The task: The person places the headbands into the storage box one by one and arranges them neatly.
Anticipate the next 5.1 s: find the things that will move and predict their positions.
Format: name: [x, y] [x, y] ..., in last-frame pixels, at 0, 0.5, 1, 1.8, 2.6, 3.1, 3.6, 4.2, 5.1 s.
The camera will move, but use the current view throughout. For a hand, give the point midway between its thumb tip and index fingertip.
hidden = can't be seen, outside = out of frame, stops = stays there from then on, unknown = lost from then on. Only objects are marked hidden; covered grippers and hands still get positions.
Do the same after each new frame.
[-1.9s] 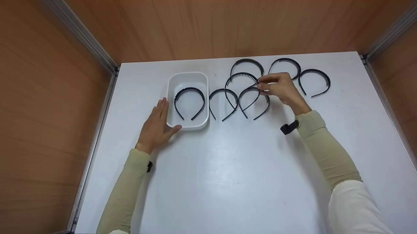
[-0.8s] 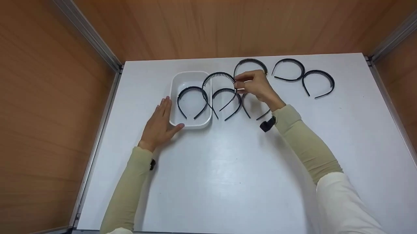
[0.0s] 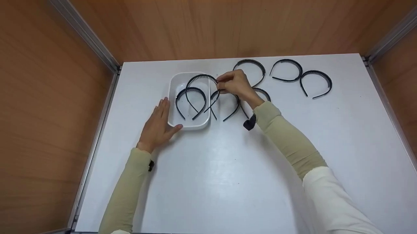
black toothed headband: [203, 91] [195, 94] [192, 95] [189, 97] [190, 98] [189, 99] [190, 100] [189, 103] [190, 103]
right hand: [214, 84] [206, 86] [203, 87] [199, 87] [197, 91] [197, 93] [196, 91] [197, 91] [202, 90]

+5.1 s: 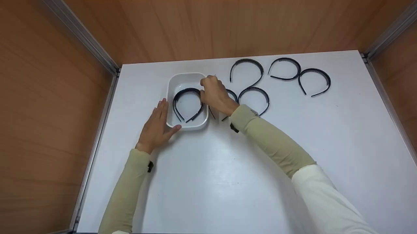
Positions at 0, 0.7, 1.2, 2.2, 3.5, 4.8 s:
right hand: [200, 90] [212, 90] [231, 87] [254, 86] [265, 95] [266, 95]

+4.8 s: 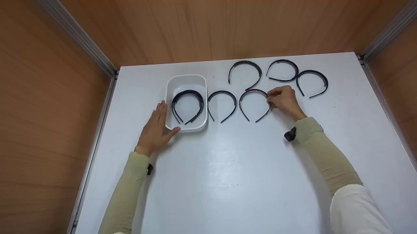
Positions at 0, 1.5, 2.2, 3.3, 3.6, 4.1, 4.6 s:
black toothed headband: [255, 104] [248, 97] [239, 94] [224, 91] [218, 91] [211, 93] [202, 97]
right hand: [265, 97] [260, 91] [251, 88] [235, 85] [230, 84] [222, 85] [212, 88]

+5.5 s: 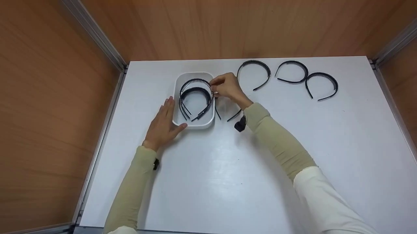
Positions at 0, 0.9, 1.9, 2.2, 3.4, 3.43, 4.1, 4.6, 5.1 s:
black toothed headband: [197, 95] [195, 97] [193, 99] [194, 100] stops
right hand: [207, 87] [204, 87] [203, 92] [202, 90] [203, 90] [203, 90] [212, 87] [224, 86] [234, 89]

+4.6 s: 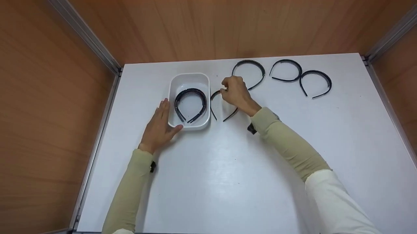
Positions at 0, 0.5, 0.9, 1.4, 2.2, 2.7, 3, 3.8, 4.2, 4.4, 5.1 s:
black toothed headband: [225, 105] [225, 105] [225, 105] [225, 104] [226, 105] [226, 105] [226, 104] [227, 103] [228, 101] [229, 100] [229, 96]
right hand: [219, 87] [229, 89] [233, 94] [235, 97] [235, 98] [236, 97] [236, 97] [238, 96] [239, 94] [240, 93] [241, 90]

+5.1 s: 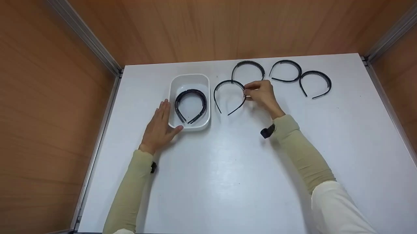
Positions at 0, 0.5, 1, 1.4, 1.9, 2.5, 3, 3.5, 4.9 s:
black toothed headband: [229, 96] [228, 94] [224, 93] [220, 92] [215, 90] [209, 91] [203, 94] [198, 96] [192, 100]
right hand: [241, 90] [240, 88] [236, 87] [232, 86] [227, 83] [221, 84] [215, 86] [209, 87] [202, 91]

